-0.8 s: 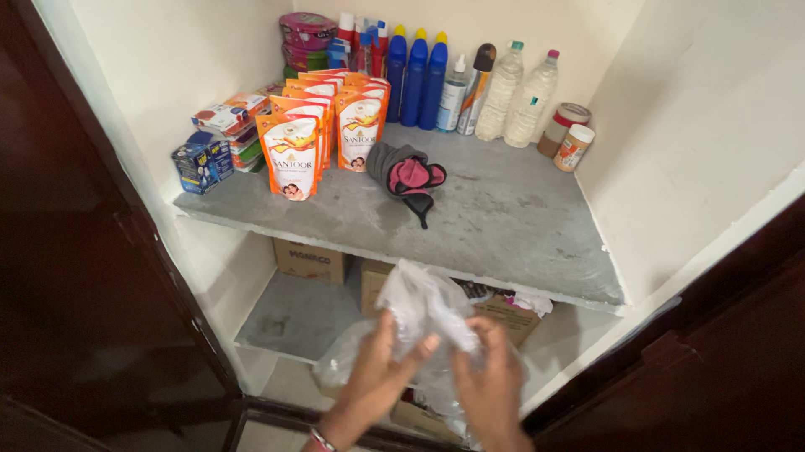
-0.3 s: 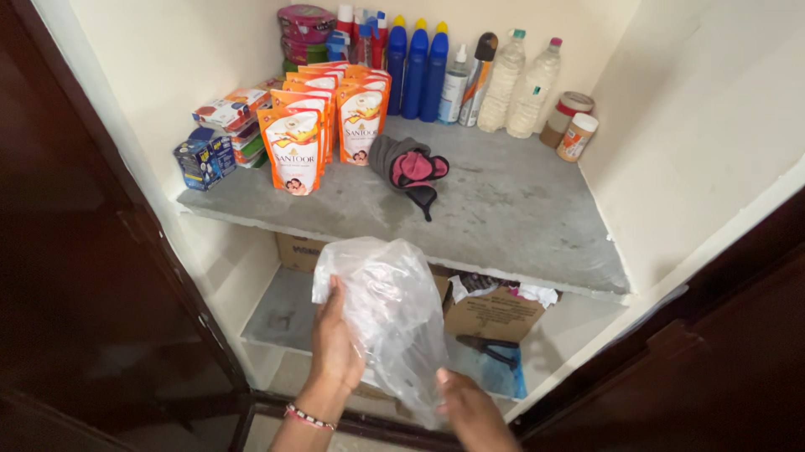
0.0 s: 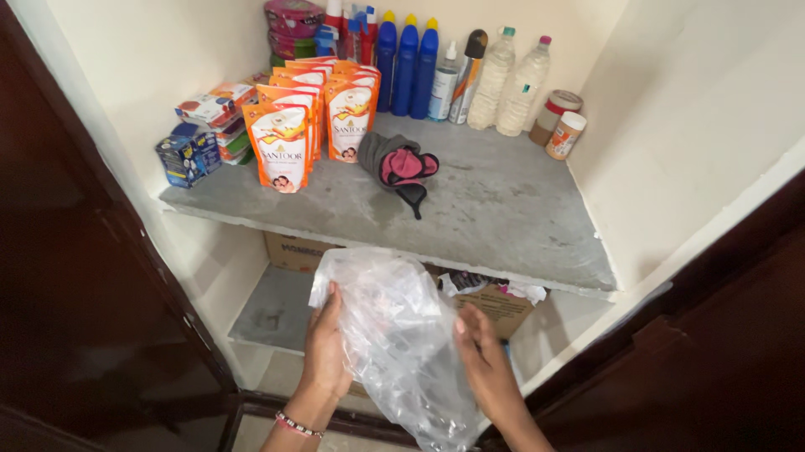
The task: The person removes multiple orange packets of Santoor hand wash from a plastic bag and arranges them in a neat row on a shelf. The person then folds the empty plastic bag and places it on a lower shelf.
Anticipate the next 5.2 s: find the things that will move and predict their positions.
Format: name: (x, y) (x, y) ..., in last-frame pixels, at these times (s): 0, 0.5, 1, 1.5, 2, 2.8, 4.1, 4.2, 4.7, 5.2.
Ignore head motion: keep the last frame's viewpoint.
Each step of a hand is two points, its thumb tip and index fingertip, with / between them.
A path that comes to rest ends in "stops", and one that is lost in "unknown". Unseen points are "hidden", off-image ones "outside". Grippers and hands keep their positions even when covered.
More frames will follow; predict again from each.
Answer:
clear plastic bag: (396, 339) (383, 336) (443, 331) (451, 344) (461, 353) (450, 406) (416, 397) (431, 392) (473, 375) (474, 365)
left hand: (332, 288)/(355, 275) (291, 277)/(325, 260) (383, 322)/(406, 302) (418, 360)/(425, 345) (422, 348)/(431, 352) (442, 424)/(450, 362) (408, 379)/(422, 381) (403, 392)/(410, 394) (430, 425)/(425, 420) (387, 432)/(385, 431)
right hand: (461, 326)/(464, 312) (500, 327)/(509, 320) (462, 312)/(461, 309) (497, 318)/(501, 296) (522, 316)/(551, 290) (464, 412)/(442, 369) (449, 438)/(422, 417) (458, 432)/(436, 410) (445, 382)/(461, 360) (447, 384)/(453, 375)

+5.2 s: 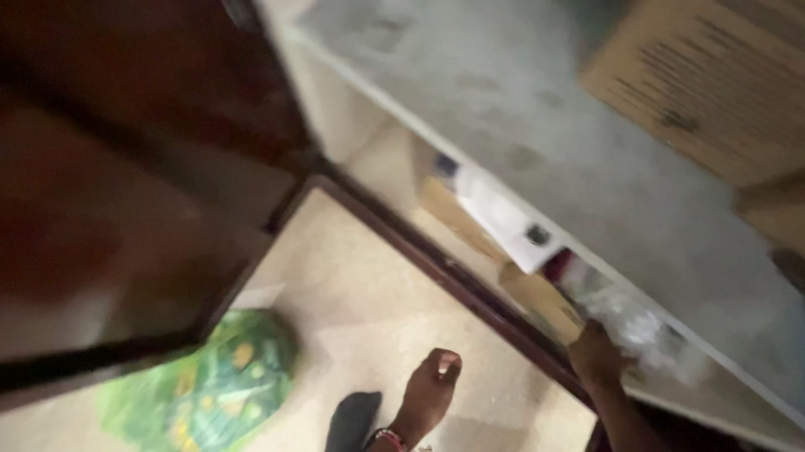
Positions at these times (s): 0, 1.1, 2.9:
green plastic bag filled with packets: (208, 383) (208, 383) outside
left hand: (458, 365)/(455, 360) outside unknown
right hand: (565, 330)/(578, 319) outside unknown

